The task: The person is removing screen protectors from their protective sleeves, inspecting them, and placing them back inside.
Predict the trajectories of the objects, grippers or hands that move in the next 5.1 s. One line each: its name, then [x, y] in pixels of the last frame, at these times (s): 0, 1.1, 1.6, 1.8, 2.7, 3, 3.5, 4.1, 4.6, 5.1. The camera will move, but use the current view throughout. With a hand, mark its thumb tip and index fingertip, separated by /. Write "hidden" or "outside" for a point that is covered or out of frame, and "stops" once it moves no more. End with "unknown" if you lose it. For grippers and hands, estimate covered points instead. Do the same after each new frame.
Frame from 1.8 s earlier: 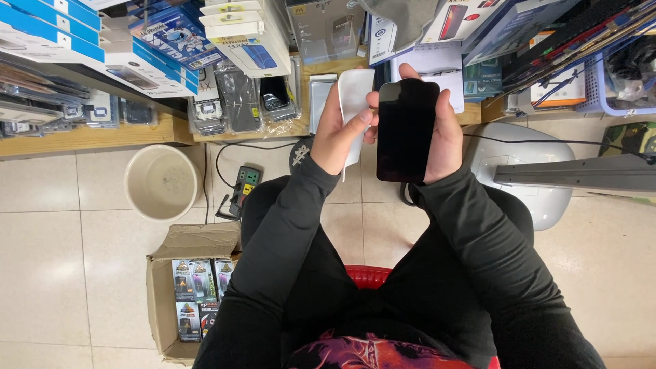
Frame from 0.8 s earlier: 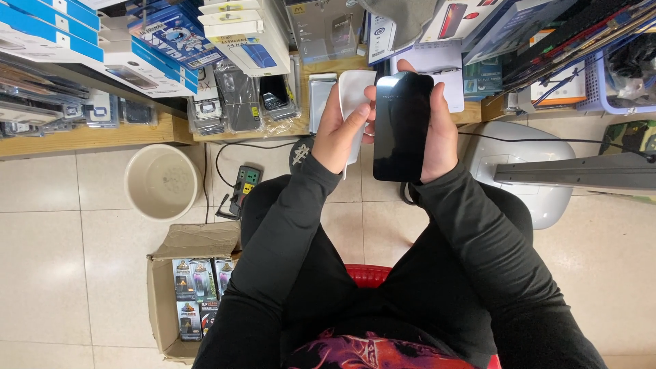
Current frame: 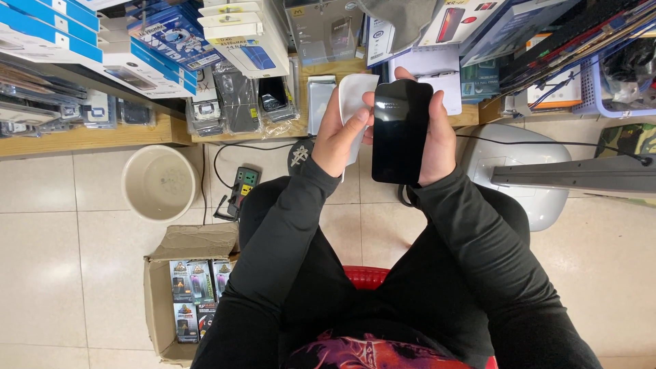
black screen protector with gold logo: [401, 132] [402, 133] [402, 134] [401, 131] [371, 129] [372, 130] [348, 123] [363, 148] [379, 142] [388, 133]
white translucent protective sleeve: [355, 108] [356, 109] [355, 109] [355, 108] [368, 192] [370, 195] [345, 183] [328, 195] [365, 119] [374, 119]
left hand: [365, 107]/[367, 82] [368, 112]/[360, 75] [367, 113]/[361, 76] [366, 112]/[361, 73] [346, 106]/[399, 114] [346, 108]/[391, 97] [327, 98]/[348, 70] [347, 108]/[377, 86] [368, 122]/[385, 82] [378, 126]/[384, 93]
right hand: [440, 94]/[395, 73] [442, 96]/[397, 76] [443, 97]/[395, 76] [437, 100]/[405, 72] [403, 92]/[393, 67] [403, 93]/[390, 70] [377, 185]/[346, 132] [381, 168]/[353, 117] [406, 122]/[412, 72] [413, 91]/[415, 75]

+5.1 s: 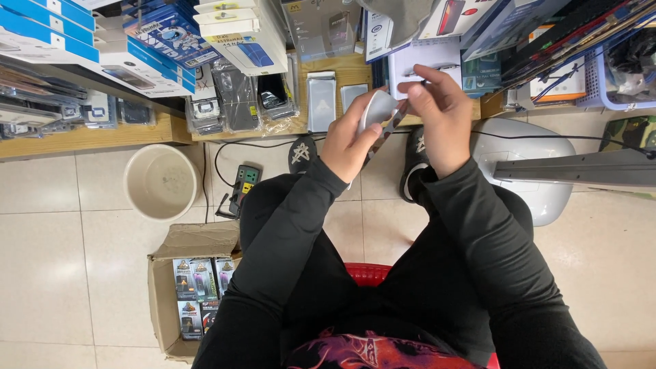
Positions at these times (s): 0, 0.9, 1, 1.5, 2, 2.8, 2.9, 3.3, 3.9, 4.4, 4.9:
black screen protector with gold logo: [387, 129] [433, 90] [433, 89] [394, 93] [375, 99] hidden hidden hidden hidden hidden hidden
white translucent protective sleeve: [373, 115] [368, 117] [369, 117] [372, 119] [365, 147] [342, 134] [338, 135] [367, 125] [372, 144] [326, 110] [328, 111]
left hand: [377, 123]/[382, 89] [368, 114]/[374, 108] [365, 114]/[373, 109] [379, 116]/[343, 134] [378, 120]/[373, 124] [329, 82]/[334, 97] [304, 69]/[329, 79] [357, 99]/[359, 107] [372, 107]/[372, 112] [300, 59]/[309, 85] [398, 134]/[399, 126]
right hand: [412, 87]/[414, 70] [513, 58]/[482, 46] [506, 59]/[484, 50] [416, 92]/[417, 58] [383, 128]/[387, 84] [342, 174]/[345, 186] [342, 174]/[348, 189] [362, 115]/[355, 130] [404, 90]/[399, 108] [354, 138]/[354, 149] [344, 133]/[345, 134]

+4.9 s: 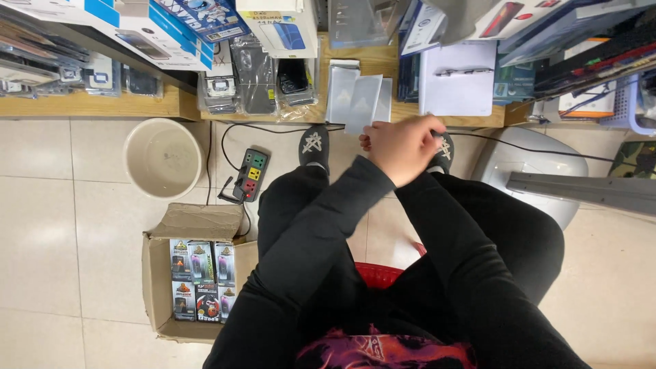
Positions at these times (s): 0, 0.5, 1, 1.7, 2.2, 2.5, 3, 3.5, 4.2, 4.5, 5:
white translucent protective sleeve: [363, 105] [349, 89] stops
black screen protector with gold logo: hidden hidden hidden hidden hidden hidden [408, 49] [428, 54] [472, 111] [513, 89] [437, 144]
white translucent protective sleeve: [384, 100] [384, 100] [376, 94] [382, 107] [415, 103] [433, 118] [485, 152] [505, 160] [633, 253] [613, 258] [509, 252]
left hand: [437, 138]/[439, 130] [448, 180]/[464, 168] [445, 189]/[454, 176] [398, 158]/[393, 155] [396, 106]/[380, 113] [350, 52]/[418, 57] [357, 78]/[439, 108] [387, 79]/[445, 105] [425, 122]/[494, 175] [450, 153]/[502, 175] [412, 110]/[469, 135]
right hand: [365, 127]/[366, 128] [353, 123]/[357, 124] [369, 126]/[391, 123] [384, 130]/[385, 135] [405, 117]/[401, 121] [393, 141]/[388, 145] [393, 145]/[386, 144] [479, 91]/[461, 74] [522, 122]/[450, 78] [617, 49]/[553, 17] [493, 80]/[442, 65]

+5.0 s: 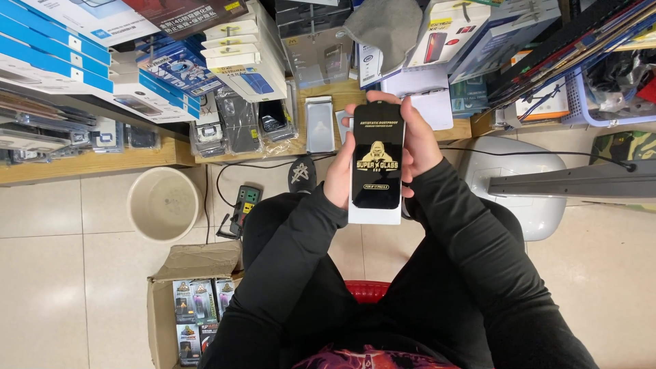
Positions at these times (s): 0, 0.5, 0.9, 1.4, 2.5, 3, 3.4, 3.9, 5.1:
black screen protector with gold logo: [377, 156] [355, 152] [349, 149] [317, 131] [326, 133] [357, 155] [361, 162] [352, 151] [300, 121]
white translucent protective sleeve: [374, 216] [333, 204] [331, 199] [305, 180] [294, 97] [304, 101] [312, 105] [322, 109] [317, 168]
left hand: [352, 131]/[403, 145] [325, 117]/[375, 125] [319, 113]/[365, 106] [280, 102]/[337, 103] [287, 96]/[341, 97] [332, 125]/[344, 115] [344, 123]/[378, 125] [324, 113]/[359, 99] [258, 104]/[278, 75]
right hand: [406, 97]/[368, 91] [380, 143]/[370, 92] [352, 178]/[332, 132] [329, 230]/[303, 193] [330, 227]/[305, 188] [355, 176]/[333, 133] [379, 153]/[365, 103] [377, 146]/[371, 90] [351, 203]/[328, 158]

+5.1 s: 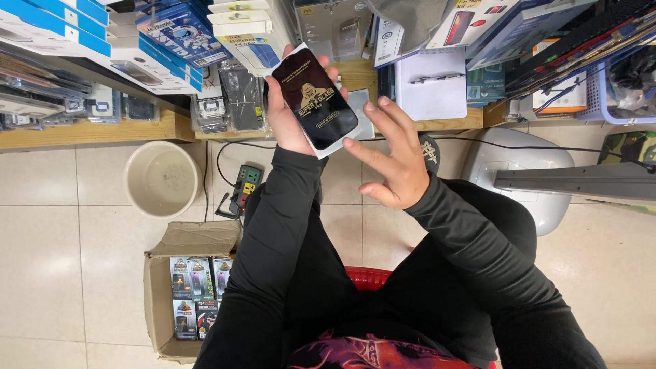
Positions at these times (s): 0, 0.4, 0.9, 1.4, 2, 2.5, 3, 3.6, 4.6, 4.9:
black screen protector with gold logo: [314, 99] [320, 100] [312, 99] [335, 108] [387, 139] [397, 128] [416, 127] stops
white translucent protective sleeve: [328, 152] [332, 154] [331, 150] [329, 147] [370, 125] [372, 104] [361, 104] stops
left hand: [270, 78]/[292, 48] [272, 80]/[296, 47] [263, 81]/[289, 47] [302, 75]/[316, 51] [397, 127]/[396, 80] [389, 120]/[374, 68] [376, 109]/[372, 80] [377, 108]/[382, 92] stops
right hand: [366, 191]/[344, 141] [361, 183]/[341, 140] [366, 178]/[351, 129] [357, 196]/[336, 156] [409, 131]/[384, 98] [419, 100]/[407, 68] [465, 93]/[410, 76] [464, 87]/[407, 73] stops

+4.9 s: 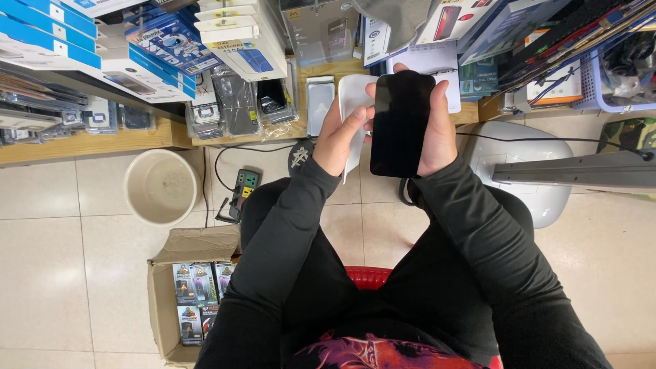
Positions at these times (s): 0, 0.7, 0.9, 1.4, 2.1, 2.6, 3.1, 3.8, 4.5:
black screen protector with gold logo: [401, 124] [354, 106] [341, 104] [348, 108] [349, 110] [363, 115] stops
white translucent protective sleeve: [354, 105] [348, 164] [346, 162] [345, 165] [345, 165] stops
left hand: [362, 107]/[372, 93] [337, 109]/[367, 93] [317, 108]/[358, 89] [325, 119]/[357, 100] [326, 118]/[356, 97] [341, 115]/[373, 101] [337, 109]/[369, 96] [336, 112]/[371, 100] [336, 117]/[369, 103]
right hand: [446, 84]/[394, 70] [417, 95]/[401, 59] [411, 95]/[378, 82] [399, 100]/[370, 98] [398, 101]/[370, 101] [405, 95]/[373, 100] [405, 94]/[375, 99] [404, 96]/[374, 98] [401, 96]/[369, 105]

